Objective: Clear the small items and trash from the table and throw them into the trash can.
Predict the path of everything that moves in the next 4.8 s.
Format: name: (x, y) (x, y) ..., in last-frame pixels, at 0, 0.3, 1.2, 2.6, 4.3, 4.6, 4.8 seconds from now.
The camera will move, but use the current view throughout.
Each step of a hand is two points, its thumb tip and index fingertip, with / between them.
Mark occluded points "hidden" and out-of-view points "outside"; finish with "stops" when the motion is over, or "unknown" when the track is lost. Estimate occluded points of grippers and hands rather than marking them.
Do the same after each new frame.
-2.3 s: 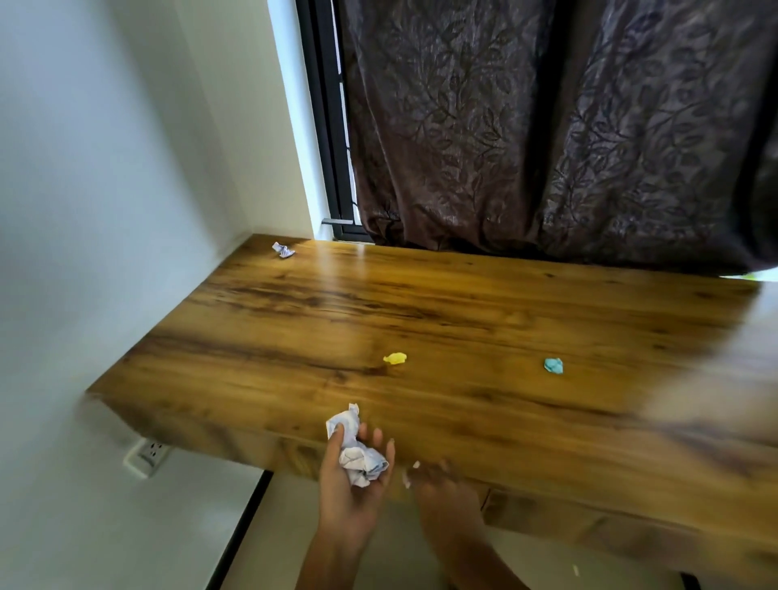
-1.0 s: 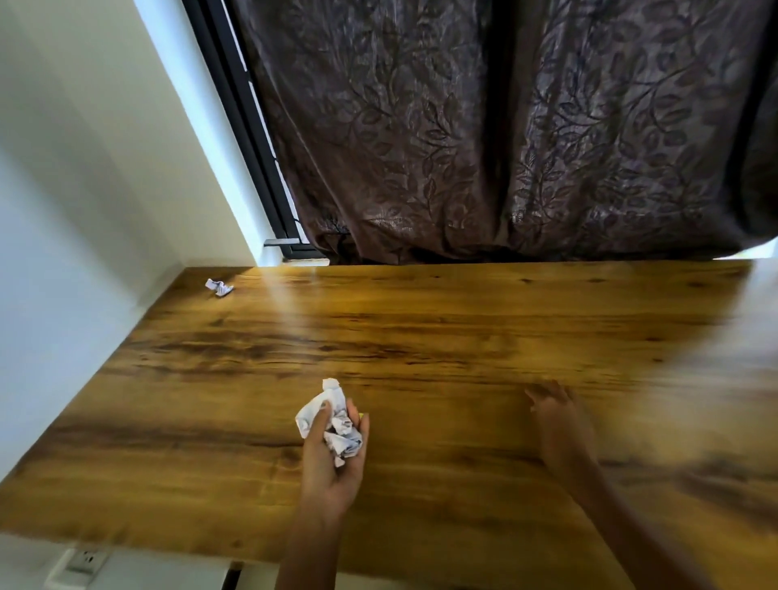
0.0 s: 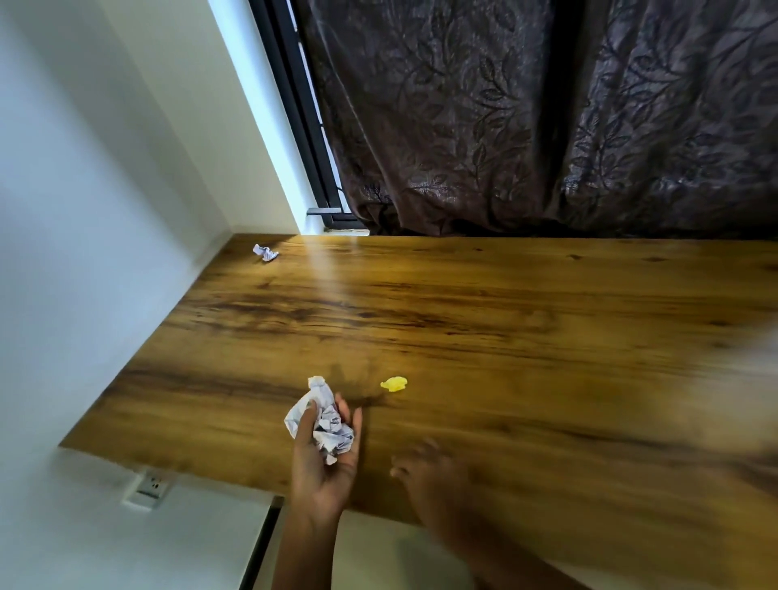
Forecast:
bunch of crumpled white paper: (320, 420) (257, 501) (212, 456) (308, 349) hidden hidden (231, 313)
crumpled teal paper: hidden hidden (161, 476) (291, 338) hidden hidden (194, 302)
crumpled yellow paper: (394, 384) (394, 384) (394, 384) hidden hidden hidden (262, 313)
small crumpled printed paper: (265, 253) (265, 253) (265, 253) (265, 253) hidden hidden (321, 334)
left hand: (322, 399)/(336, 392) (251, 484)/(271, 473) (200, 442)/(244, 422) (309, 339)/(328, 339) unknown
right hand: (384, 510)/(391, 495) (311, 561)/(311, 557) (228, 444)/(213, 447) (314, 337)/(305, 328) unknown

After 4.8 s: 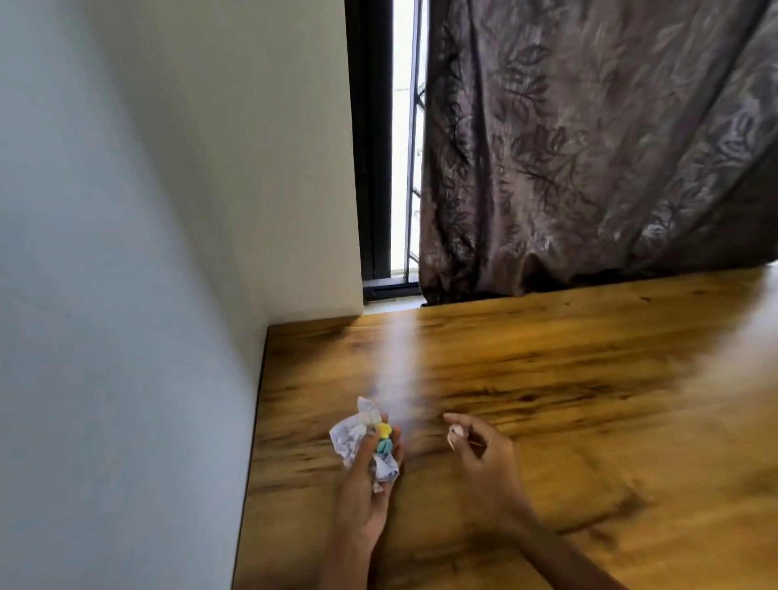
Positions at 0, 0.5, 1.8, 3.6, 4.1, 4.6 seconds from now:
bunch of crumpled white paper: (363, 443) (450, 447) outside outside stops
crumpled teal paper: (384, 448) hidden outside hidden hidden hidden
left hand: (376, 434)/(381, 421) (507, 458)/(510, 439) unknown
right hand: (453, 431)/(442, 415) (502, 440)/(480, 417) outside outside outside outside

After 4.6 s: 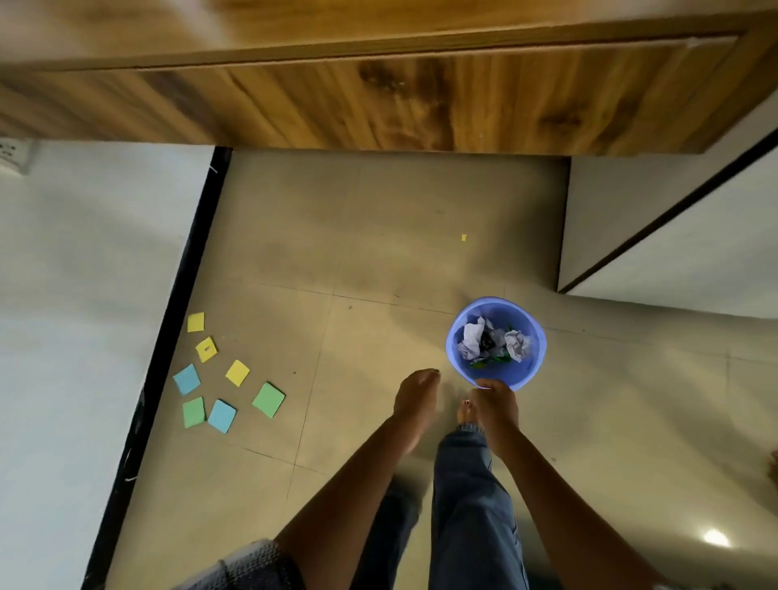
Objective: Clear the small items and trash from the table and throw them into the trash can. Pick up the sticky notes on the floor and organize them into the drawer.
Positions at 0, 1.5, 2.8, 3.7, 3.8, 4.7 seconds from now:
green sticky note pad: (269, 399) (269, 399) (250, 402) (202, 409) stops
yellow sticky note pad: (237, 373) (237, 373) (237, 373) (236, 377) (238, 378) (200, 402)
left hand: (435, 376)/(441, 379) (89, 452)/(107, 444) (233, 420)/(240, 421) (198, 408)/(201, 408) stops
right hand: (479, 400)/(470, 385) (150, 410)/(163, 412) (250, 395)/(255, 393) (239, 375)/(227, 364) (236, 375)/(234, 367) (203, 355)/(197, 339)

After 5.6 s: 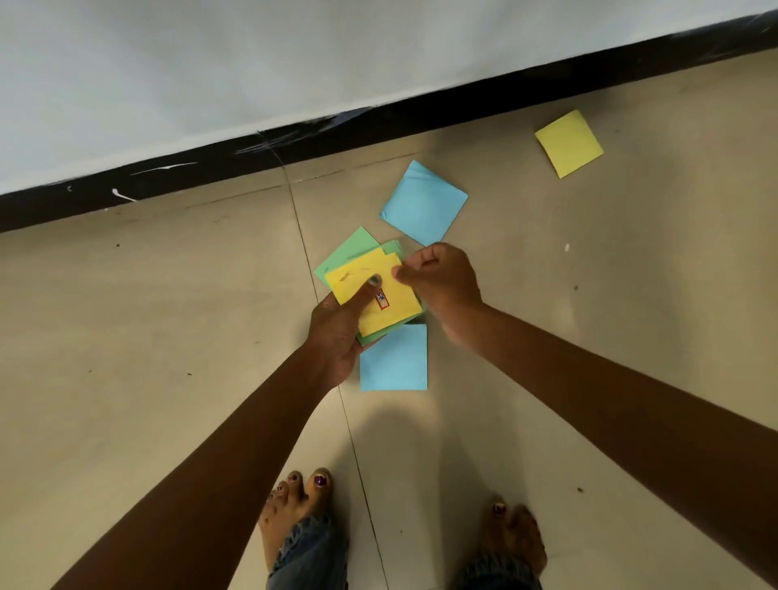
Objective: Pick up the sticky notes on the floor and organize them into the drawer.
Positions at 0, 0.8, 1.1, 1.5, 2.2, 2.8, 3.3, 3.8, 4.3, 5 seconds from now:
green sticky note pad: (389, 310) (348, 312) (330, 347) (317, 372) (343, 370) hidden hidden hidden hidden hidden
yellow sticky note pad with red label: (371, 292) (330, 301) (298, 299) (281, 331) (305, 324) (283, 332) (324, 333) (382, 278) stops
blue sticky note pad with creased corner: (423, 203) (398, 223) (350, 293) (329, 322) (336, 297) (324, 297) (354, 302) (414, 260) stops
green sticky note pad: (349, 251) (349, 251) (349, 251) (354, 260) (375, 318) (342, 337) (374, 349) (426, 324) stops
blue sticky note pad: (394, 359) (394, 359) (394, 359) (394, 359) (394, 359) (392, 361) (424, 301) (433, 287) stops
pale yellow sticky note pad: (569, 144) (569, 144) (569, 144) (569, 144) (569, 144) (569, 144) (569, 144) (569, 144) (570, 130) (554, 175)
left hand: (376, 280)/(375, 274) (328, 285)/(329, 282) (321, 282)/(332, 282) (318, 323)/(310, 312) (330, 305)/(348, 306) (328, 319)/(320, 311) (367, 317)/(365, 310) (425, 282)/(417, 271) (430, 277)/(410, 267) (430, 284)/(412, 273)
right hand: (393, 264)/(405, 262) (418, 220)/(425, 226) (356, 292)/(370, 293) (365, 282)/(393, 233) (390, 313)/(395, 317) (409, 377)/(416, 322) (448, 313)/(453, 309) (539, 183)/(543, 172) (585, 165)/(574, 151) (571, 191)/(559, 190)

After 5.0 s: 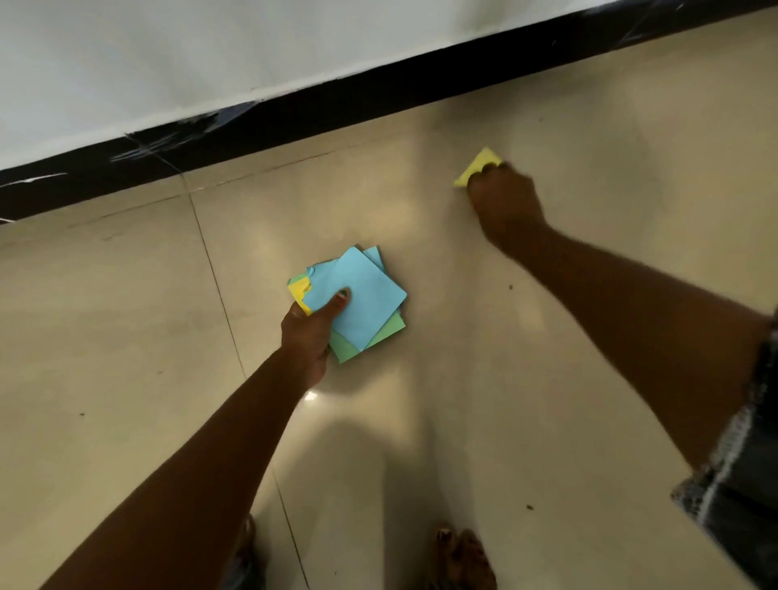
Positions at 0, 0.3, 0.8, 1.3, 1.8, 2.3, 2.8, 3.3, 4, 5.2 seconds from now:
yellow sticky note pad with red label: (300, 291) (304, 333) hidden hidden hidden hidden hidden hidden hidden hidden
blue sticky note pad with creased corner: (331, 270) (336, 312) hidden hidden hidden hidden hidden hidden hidden hidden
green sticky note pad: (355, 341) (376, 412) hidden hidden hidden hidden hidden hidden hidden hidden
blue sticky note pad: (356, 297) (379, 352) hidden hidden hidden hidden hidden hidden hidden hidden
pale yellow sticky note pad: (479, 168) (508, 287) hidden hidden hidden hidden hidden hidden hidden hidden
left hand: (348, 294)/(334, 282) (365, 342)/(352, 324) unknown
right hand: (495, 184)/(486, 184) (535, 301)/(529, 297) unknown

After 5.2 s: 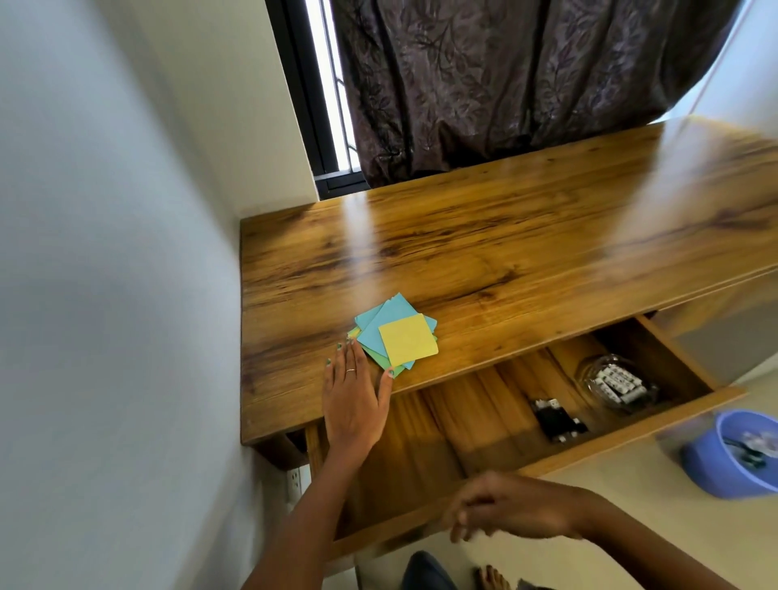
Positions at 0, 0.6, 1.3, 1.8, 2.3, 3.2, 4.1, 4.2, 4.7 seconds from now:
green sticky note pad: (385, 362) (385, 362) (385, 362) (385, 362) (385, 362) (385, 362) (385, 362) (385, 362) (380, 327)
blue sticky note pad: (391, 321) (391, 321) (391, 321) (391, 321) (391, 321) (391, 321) (348, 349) (333, 352) (318, 364)
pale yellow sticky note pad: (408, 341) (408, 341) (408, 341) (400, 338) (403, 333) (446, 316) (461, 317) stops
wooden desk drawer: (511, 438) (516, 441) (480, 424) stops
left hand: (387, 368)/(353, 339) (388, 369)/(353, 339) (377, 358)/(351, 335) (366, 352)/(354, 336) (367, 353)/(356, 337) (370, 352)/(352, 335) (355, 344)/(350, 336) (338, 351)/(334, 343) (314, 355)/(310, 352)
right hand: (455, 503)/(441, 518) (438, 499)/(468, 507) (419, 414)/(414, 423) (390, 358)/(398, 323) (401, 349)/(401, 333) (446, 321)/(444, 297) (359, 307)/(349, 298) (363, 308)/(356, 298) (383, 336)/(385, 315)

